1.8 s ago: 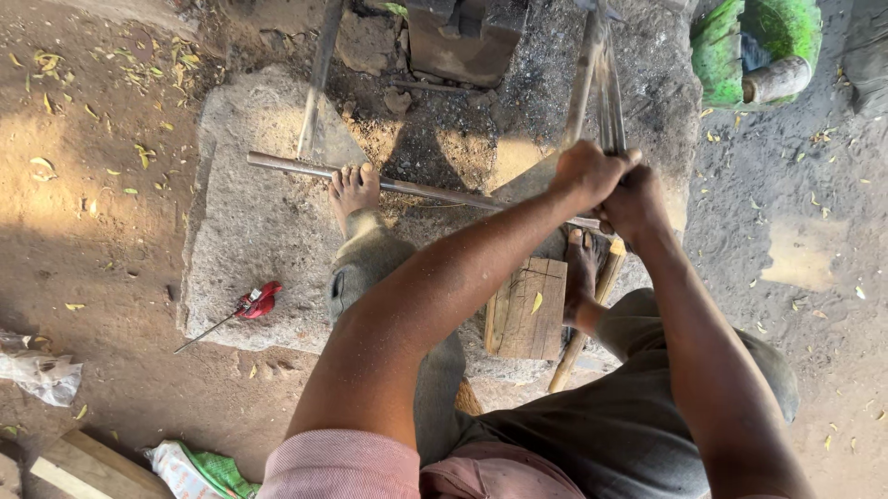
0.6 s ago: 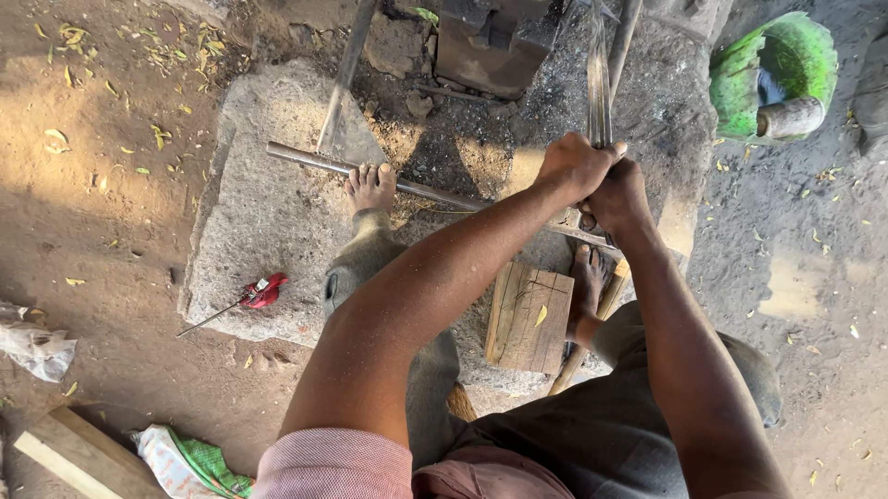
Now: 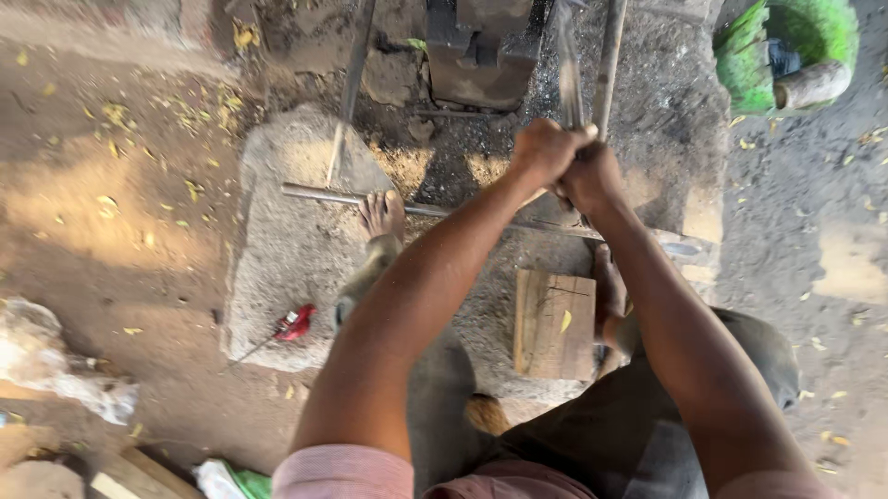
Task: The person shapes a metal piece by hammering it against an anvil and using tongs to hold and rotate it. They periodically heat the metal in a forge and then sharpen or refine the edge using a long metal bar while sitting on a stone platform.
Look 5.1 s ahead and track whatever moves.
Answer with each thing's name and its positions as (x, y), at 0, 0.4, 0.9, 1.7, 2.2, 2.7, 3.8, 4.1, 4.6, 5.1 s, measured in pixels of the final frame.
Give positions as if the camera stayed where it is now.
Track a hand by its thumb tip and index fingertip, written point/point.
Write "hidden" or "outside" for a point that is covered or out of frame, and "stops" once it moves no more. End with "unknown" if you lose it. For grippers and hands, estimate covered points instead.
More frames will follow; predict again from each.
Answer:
long metal tongs: (570, 94) (556, 76) (476, 81) (495, 67) (484, 70) (465, 75) (465, 81) (453, 97) (425, 107) (443, 106)
curved sickle blade: (562, 3) outside outside outside outside outside outside outside (461, 0) (478, 3)
left hand: (592, 131)/(570, 161) (579, 111)/(556, 139) (508, 102)/(499, 118) (529, 75)/(528, 95) (510, 73)/(507, 95) (492, 98)/(469, 108) (489, 108)/(476, 114) (472, 123)/(468, 126) (436, 140)/(428, 143) (452, 143)/(440, 142)
right hand: (559, 155)/(559, 162) (557, 147)/(563, 137) (496, 191)/(501, 189) (521, 150)/(518, 165) (504, 153)/(498, 160) (480, 167)/(485, 182) (489, 180)/(484, 180) (460, 185)/(463, 195) (420, 201)/(432, 191) (434, 202)/(448, 194)

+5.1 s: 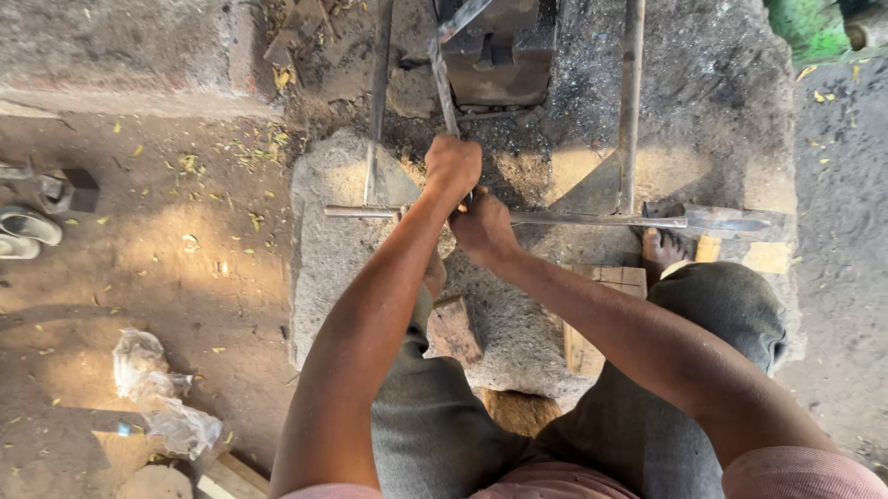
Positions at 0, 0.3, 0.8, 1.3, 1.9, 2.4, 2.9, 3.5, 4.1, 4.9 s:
long metal tongs: (450, 116) (463, 105) (473, 93) (496, 73) (515, 70) (499, 84) (499, 109) (518, 84) (536, 66) (533, 66)
curved sickle blade: (468, 11) (465, 9) (456, 9) (432, 4) outside (452, 2) (474, 7) outside outside outside
left hand: (464, 149)/(454, 151) (480, 129)/(474, 136) (501, 113)/(494, 124) (536, 75)/(518, 89) (546, 75)/(534, 102) (530, 95)/(521, 126) (529, 131)/(522, 158) (553, 108)/(539, 130) (569, 84)/(560, 111) (564, 83)/(553, 110)
right hand: (451, 210)/(465, 200) (474, 199)/(475, 190) (495, 182)/(502, 191) (529, 146)/(531, 160) (543, 140)/(550, 152) (531, 163)/(537, 171) (520, 198)/(527, 207) (543, 165)/(551, 174) (556, 146)/(570, 158) (559, 147)/(573, 153)

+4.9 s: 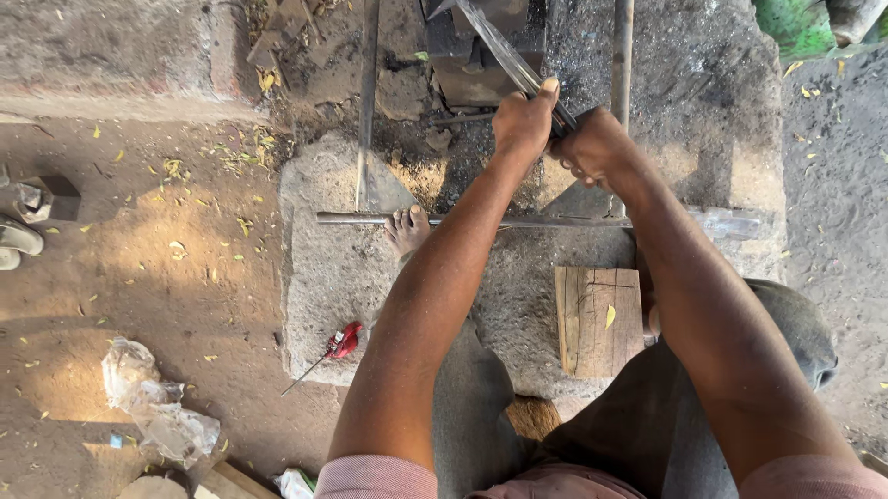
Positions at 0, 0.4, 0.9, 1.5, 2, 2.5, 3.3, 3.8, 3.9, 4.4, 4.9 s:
long metal tongs: (520, 73) (513, 79) (501, 90) (486, 108) (480, 115) (473, 127) (498, 58) (505, 25) (505, 28) (494, 39) (492, 51)
curved sickle blade: (445, 6) (450, 8) (445, 14) (455, 24) (467, 21) (463, 24) outside outside outside outside outside
left hand: (552, 89)/(542, 116) (548, 93)/(535, 114) (533, 104)/(531, 128) (515, 131)/(511, 155) (505, 145)/(501, 159) (505, 153)/(497, 172) (532, 72)/(525, 84) (536, 27)/(529, 61) (536, 28)/(532, 58) (527, 43)/(524, 69) (527, 62)/(522, 86)
right hand: (549, 153)/(563, 160) (542, 159)/(558, 173) (538, 190)/(537, 178) (498, 189)/(522, 202) (497, 202)/(515, 211) (498, 208)/(520, 222) (534, 133)/(554, 140) (540, 92)/(556, 97) (541, 96)/(558, 102) (531, 107)/(548, 113) (533, 129)/(551, 133)

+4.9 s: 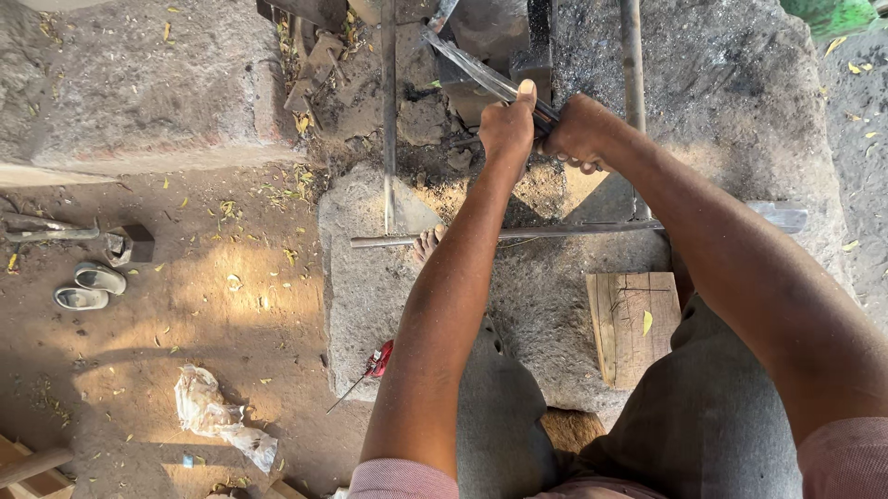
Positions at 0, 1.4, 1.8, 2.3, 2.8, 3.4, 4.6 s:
long metal tongs: (494, 85) (643, 172) (777, 160) (745, 167) (632, 126) (613, 140) (567, 87)
curved sickle blade: (444, 11) (663, 45) (789, 49) (722, 32) stops
left hand: (529, 91)/(528, 114) (559, 222)/(546, 201) (522, 216)/(505, 192) (563, 183)/(547, 166) (678, 217)/(631, 203) (665, 223)/(637, 231) (616, 185)/(574, 183)
right hand: (542, 155)/(561, 157) (644, 208)/(646, 224) (777, 192)/(784, 206) (754, 181)/(752, 192) (605, 225)/(607, 220) (575, 272)/(586, 269) (568, 216)/(558, 216)

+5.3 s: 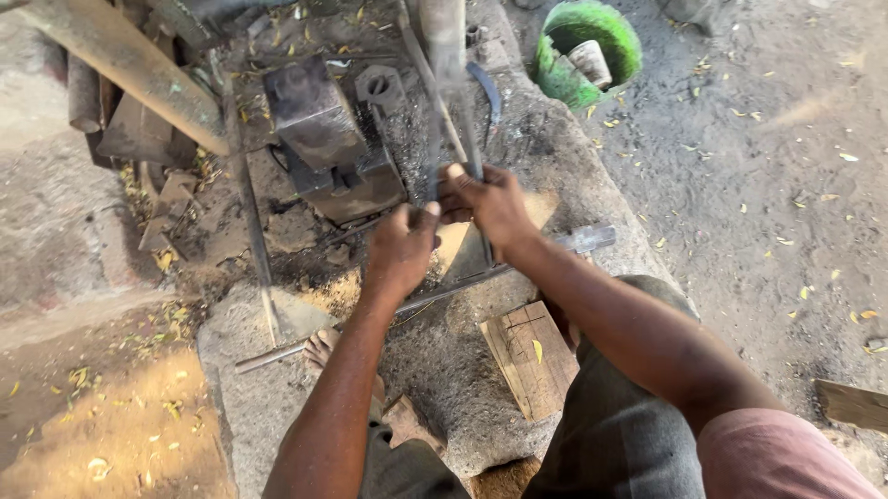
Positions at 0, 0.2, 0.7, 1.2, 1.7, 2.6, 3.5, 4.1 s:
long metal tongs: (452, 146) (467, 173) (475, 160) (485, 219) (474, 210) (471, 216) (465, 216) (463, 218)
left hand: (431, 209)/(428, 228) (443, 226)/(438, 245) (451, 225)/(442, 221) (471, 244)/(467, 224) (457, 241)/(448, 230) (449, 244)/(440, 234) (449, 248)/(440, 237) (446, 252)/(438, 241)
right hand: (453, 173)/(441, 180) (463, 193)/(455, 195) (469, 171)/(461, 175) (483, 223)/(484, 228) (460, 229)/(459, 232) (454, 237)/(454, 238) (449, 240)/(450, 243) (443, 243)/(448, 247)

